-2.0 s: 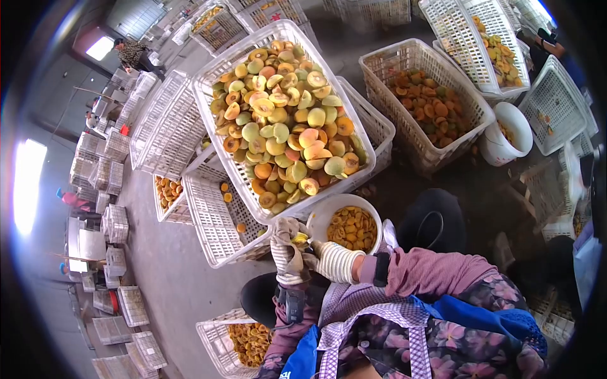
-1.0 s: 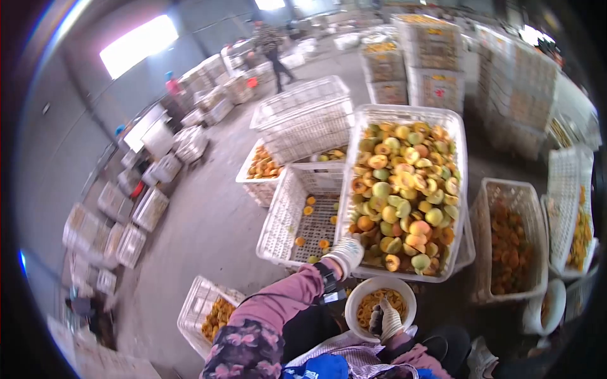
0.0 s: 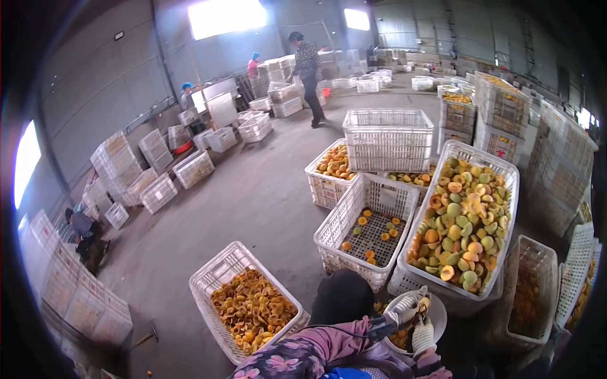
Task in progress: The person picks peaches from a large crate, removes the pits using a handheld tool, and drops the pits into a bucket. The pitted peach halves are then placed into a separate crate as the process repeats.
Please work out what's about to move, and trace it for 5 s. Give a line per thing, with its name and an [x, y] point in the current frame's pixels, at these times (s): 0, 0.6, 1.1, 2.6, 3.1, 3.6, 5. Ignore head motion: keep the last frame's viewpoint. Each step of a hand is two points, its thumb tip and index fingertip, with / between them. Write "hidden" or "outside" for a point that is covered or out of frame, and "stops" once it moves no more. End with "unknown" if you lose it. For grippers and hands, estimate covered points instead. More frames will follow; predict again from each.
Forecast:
metal pitting tool: [422, 312] [422, 320] hidden [409, 326] hidden hidden [416, 316]
orange peach half: [423, 303] [424, 312] [421, 312] [407, 319] hidden hidden hidden
left hand: [424, 292]/[428, 294] [423, 301]/[427, 302] [416, 304]/[424, 298] [416, 302]/[416, 309] [451, 274]/[458, 262] [422, 268]/[424, 258] [430, 299]/[431, 300]
right hand: [418, 316]/[417, 315] [420, 320]/[421, 316] [408, 330]/[415, 319] [408, 321]/[400, 315] [420, 312]/[412, 313] [425, 314]/[418, 310] [417, 315]/[411, 316]

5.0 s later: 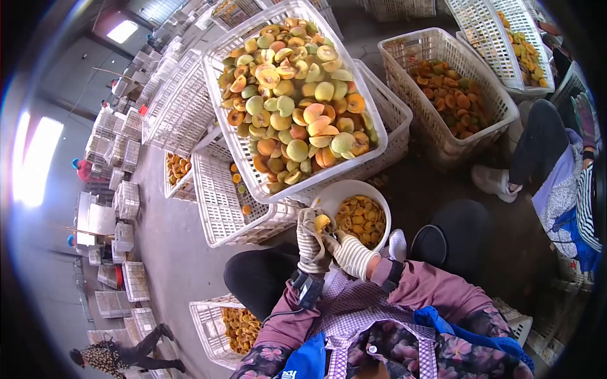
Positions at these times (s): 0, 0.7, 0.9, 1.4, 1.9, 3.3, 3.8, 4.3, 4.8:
metal pitting tool: [329, 233] [315, 239] [329, 235] [325, 214] [328, 225] [329, 226] [326, 219] [322, 230] [324, 234]
orange peach half: [322, 223] [269, 216] hidden hidden hidden hidden hidden hidden hidden
yellow peach half: hidden hidden hidden [312, 207] [320, 217] hidden hidden hidden hidden
yellow-green peach half: hidden hidden hidden hidden hidden hidden [315, 211] [314, 220] [320, 223]
left hand: [312, 217]/[320, 213] [260, 214]/[269, 205] [275, 166]/[272, 152] [302, 201]/[313, 196] [301, 203]/[319, 206] [282, 178]/[283, 174] [300, 203]/[316, 204] [302, 207]/[313, 205] [322, 216]/[325, 217]
right hand: [326, 236]/[327, 235] [316, 244]/[318, 261] [326, 231]/[326, 248] [323, 223]/[330, 221] [323, 231]/[334, 222] [330, 225]/[326, 243] [322, 227]/[328, 222] [318, 235]/[321, 233] [320, 238]/[316, 243]

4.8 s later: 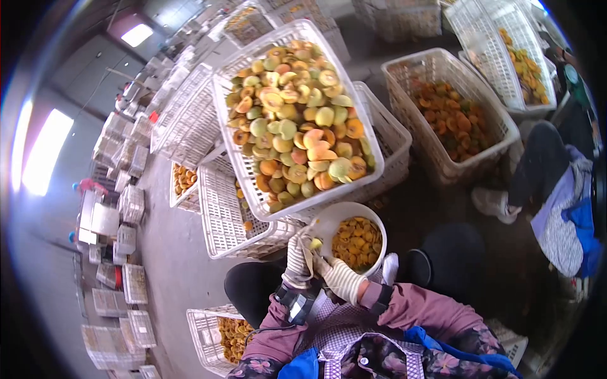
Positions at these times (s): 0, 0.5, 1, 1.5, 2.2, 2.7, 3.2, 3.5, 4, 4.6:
metal pitting tool: [319, 254] [325, 246] [322, 243] [324, 255] [321, 245] [326, 234] [325, 240] [322, 247] [319, 248] [324, 238]
orange peach half: hidden hidden [313, 233] [314, 247] hidden hidden hidden hidden hidden hidden
orange peach half: hidden hidden hidden hidden hidden [293, 208] [318, 231] [316, 237] [227, 207] [250, 222]
left hand: [317, 237]/[320, 238] [282, 197]/[270, 195] [298, 218]/[308, 220] [299, 223]/[310, 236] [279, 173]/[263, 162] [298, 210]/[291, 199] [304, 225]/[314, 223] [304, 230]/[309, 226] [259, 209]/[252, 198] [302, 226]/[311, 221]
right hand: [314, 258]/[311, 262] [325, 242]/[319, 259] [316, 259]/[321, 244] [313, 260]/[316, 257] [321, 244]/[321, 264] [321, 239]/[320, 245] [319, 248]/[329, 238] [314, 252]/[316, 250] [317, 249]/[315, 268] [316, 240]/[320, 235]

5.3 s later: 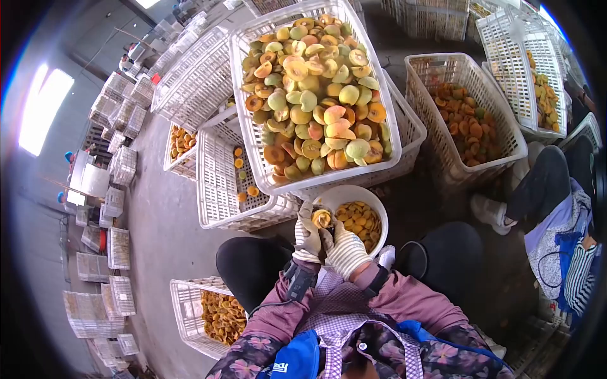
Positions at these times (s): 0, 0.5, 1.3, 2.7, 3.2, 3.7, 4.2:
metal pitting tool: [328, 226] [318, 234] [328, 218] [338, 210] [326, 221] [327, 222] [308, 240]
yellow peach half: [322, 218] [252, 190] hidden hidden hidden hidden hidden
orange peach half: hidden hidden hidden [300, 175] [318, 213] [319, 215] [262, 198]
left hand: [308, 208]/[318, 204] [257, 187]/[276, 178] [307, 205]/[318, 197] [292, 174]/[294, 163] [301, 201]/[320, 201] [307, 206]/[318, 204] [249, 207]/[263, 194]
right hand: [323, 232]/[334, 226] [317, 238]/[314, 258] [324, 226]/[333, 223] [333, 215]/[328, 227] [321, 227]/[331, 223] [326, 228]/[320, 236] [313, 240]/[312, 260]

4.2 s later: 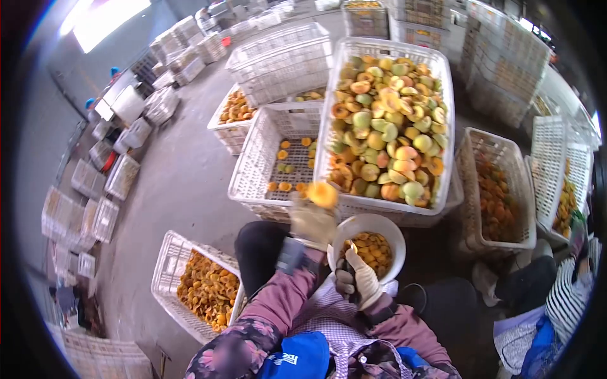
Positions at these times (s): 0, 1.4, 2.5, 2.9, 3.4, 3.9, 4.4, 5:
metal pitting tool: [349, 248] [357, 252] [361, 243] [353, 249] [348, 254] [368, 239] [369, 242] [392, 231]
orange peach half: hidden hidden [359, 234] [355, 240] [354, 246] hidden hidden hidden
left hand: [308, 198]/[325, 193] [358, 225]/[361, 239] [353, 216]/[362, 223] [352, 216]/[357, 226] [354, 223]/[354, 236] [349, 169]/[345, 156] [362, 181]/[356, 166] [369, 205]/[367, 200]
right hand: [354, 249]/[345, 267] [355, 249]/[347, 255] [357, 246]/[366, 242] [350, 253]/[356, 250] [342, 256]/[340, 255] [369, 240]/[358, 252] [371, 238]/[358, 253] [382, 230]/[370, 235]

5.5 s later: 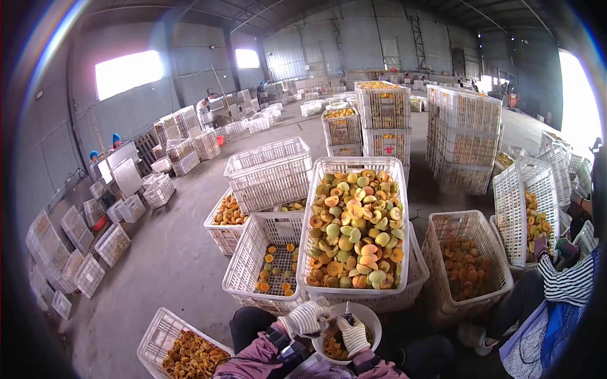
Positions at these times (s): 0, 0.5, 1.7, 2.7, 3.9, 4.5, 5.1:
metal pitting tool: [347, 312] [339, 313] [337, 317] [345, 313] [340, 323] [327, 336] [346, 321]
orange peach half: [325, 316] [330, 305] hidden hidden hidden hidden hidden
yellow peach half: hidden hidden [281, 189] [334, 266] [342, 312] [338, 324] hidden
left hand: [321, 318]/[327, 312] [325, 304]/[329, 295] [282, 187]/[280, 176] [327, 255]/[335, 252] [336, 303]/[344, 306] [341, 315]/[345, 316] [342, 283]/[335, 279]
right hand: [341, 317]/[340, 318] [335, 319]/[334, 320] [333, 323]/[332, 326] [339, 320]/[338, 320] [337, 326]/[335, 327] [320, 336]/[319, 337] [345, 321]/[335, 330]

